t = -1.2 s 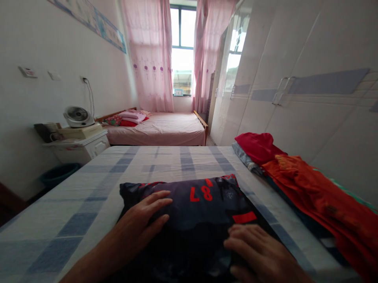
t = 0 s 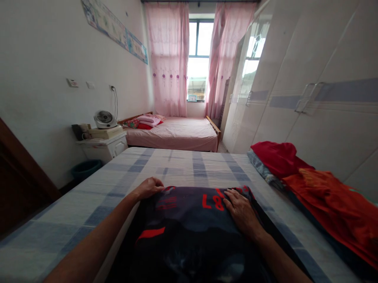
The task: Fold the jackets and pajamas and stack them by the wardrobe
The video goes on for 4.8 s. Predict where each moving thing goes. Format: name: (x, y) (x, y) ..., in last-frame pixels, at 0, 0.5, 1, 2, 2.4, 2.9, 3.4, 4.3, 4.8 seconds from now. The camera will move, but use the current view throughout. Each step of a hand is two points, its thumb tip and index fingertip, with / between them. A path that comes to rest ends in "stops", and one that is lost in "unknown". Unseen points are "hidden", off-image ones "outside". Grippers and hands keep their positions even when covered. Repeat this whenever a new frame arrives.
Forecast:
black jacket with red markings: (192, 232) (191, 233) (193, 230) (203, 215) (198, 217) (203, 210) (243, 207) (238, 219) (234, 211)
left hand: (164, 187)/(163, 191) (159, 186)/(158, 190) (156, 182)/(154, 182) (160, 195)/(158, 191) (158, 200)/(156, 200) (172, 183)/(172, 173) (258, 183)/(246, 169) (227, 192)/(229, 185) (254, 275)/(262, 280)
right hand: (225, 199)/(224, 193) (225, 199)/(224, 193) (229, 198)/(226, 190) (254, 183)/(252, 180) (206, 166)/(209, 156) (205, 194)/(205, 181) (247, 235)/(233, 214) (235, 197)/(234, 187) (232, 187)/(231, 180)

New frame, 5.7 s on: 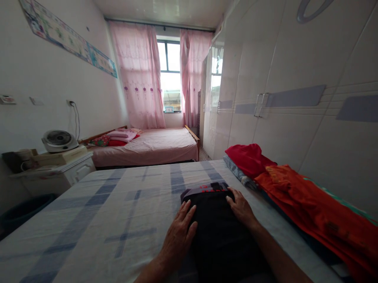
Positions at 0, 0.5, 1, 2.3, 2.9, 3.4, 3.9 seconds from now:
black jacket with red markings: (220, 232) (219, 231) (207, 220) (304, 196) (307, 195) stops
left hand: (196, 223)/(196, 207) (204, 228)/(216, 230) (193, 225)/(200, 222) (193, 222)/(206, 220) (198, 225)/(208, 223) (210, 250)/(215, 256) unknown
right hand: (229, 195)/(227, 187) (228, 196)/(228, 188) (212, 267)/(203, 213) (351, 223)/(326, 203) unknown

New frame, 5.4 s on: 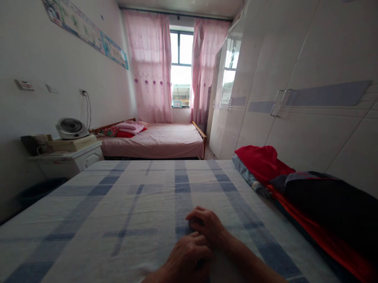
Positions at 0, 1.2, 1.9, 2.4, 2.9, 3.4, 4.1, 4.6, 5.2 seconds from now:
black jacket with red markings: (334, 208) (334, 208) (334, 208) (334, 208) (334, 208) (345, 212) (313, 190) (200, 206) (197, 202)
left hand: (204, 266)/(211, 268) (210, 258)/(211, 264) (204, 264)/(213, 268) (206, 263)/(214, 265) (206, 262)/(213, 269) (207, 260)/(216, 268) (207, 248)/(214, 247) (184, 209)/(182, 205) (181, 193)/(177, 200)
right hand: (195, 226)/(187, 223) (195, 226)/(187, 223) (193, 225)/(186, 222) (194, 226)/(187, 222) (194, 225)/(186, 221) (313, 177)/(315, 173) (262, 144)/(254, 153) (230, 170)/(225, 176) (222, 202)/(220, 207)

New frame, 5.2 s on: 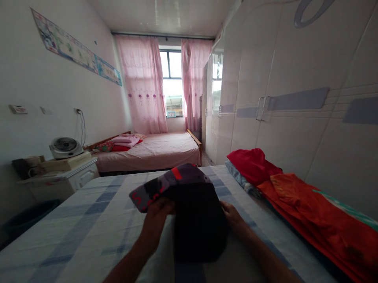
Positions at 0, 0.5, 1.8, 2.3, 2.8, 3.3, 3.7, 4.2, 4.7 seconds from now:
black jacket with red markings: (189, 208) (138, 212) hidden (69, 265) (10, 262) (81, 220) stops
orange top with globe print: (319, 216) (319, 216) (319, 216) (319, 216) (319, 216) (319, 216) (336, 226) (205, 232) (189, 240)
left hand: (175, 201)/(171, 208) (80, 184)/(79, 186) unknown
right hand: (215, 207)/(214, 212) (214, 209)/(214, 215) (212, 211)/(213, 216) (213, 211)/(213, 216) (212, 210)/(213, 215) (265, 186)/(264, 184) (309, 203)/(313, 209) (171, 209)/(175, 216) (228, 192)/(229, 194)

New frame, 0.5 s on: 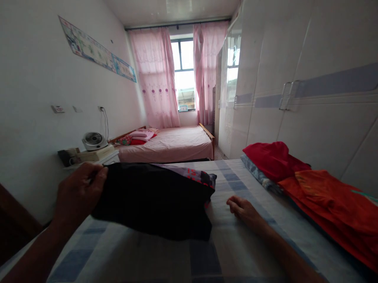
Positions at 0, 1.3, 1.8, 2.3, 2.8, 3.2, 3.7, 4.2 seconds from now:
black jacket with red markings: (157, 198) hidden (103, 235) (63, 227) (111, 199) stops
orange top with globe print: (337, 208) (337, 208) (337, 208) (337, 208) (337, 208) outside (221, 223) (203, 229)
right hand: (228, 202)/(228, 208) (226, 204)/(227, 209) (227, 204)/(227, 209) (226, 203)/(226, 208) (288, 183)/(287, 180) (346, 205)/(350, 212) (186, 198)/(190, 205) (245, 186)/(245, 189)

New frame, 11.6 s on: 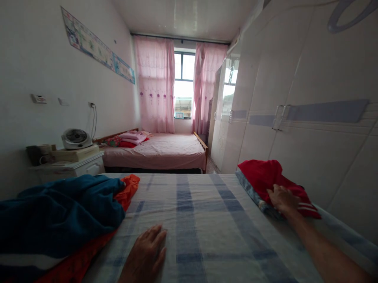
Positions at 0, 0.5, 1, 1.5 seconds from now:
red jacket with white-striped hem: (275, 185) (229, 195) (224, 260) (233, 263)
left hand: (162, 248)/(168, 233) (161, 246)/(166, 231) (152, 228)/(156, 218) (222, 260)/(213, 241)
right hand: (269, 187)/(271, 190) (241, 160)/(242, 165) (249, 201)/(246, 204) (268, 214)/(260, 216)

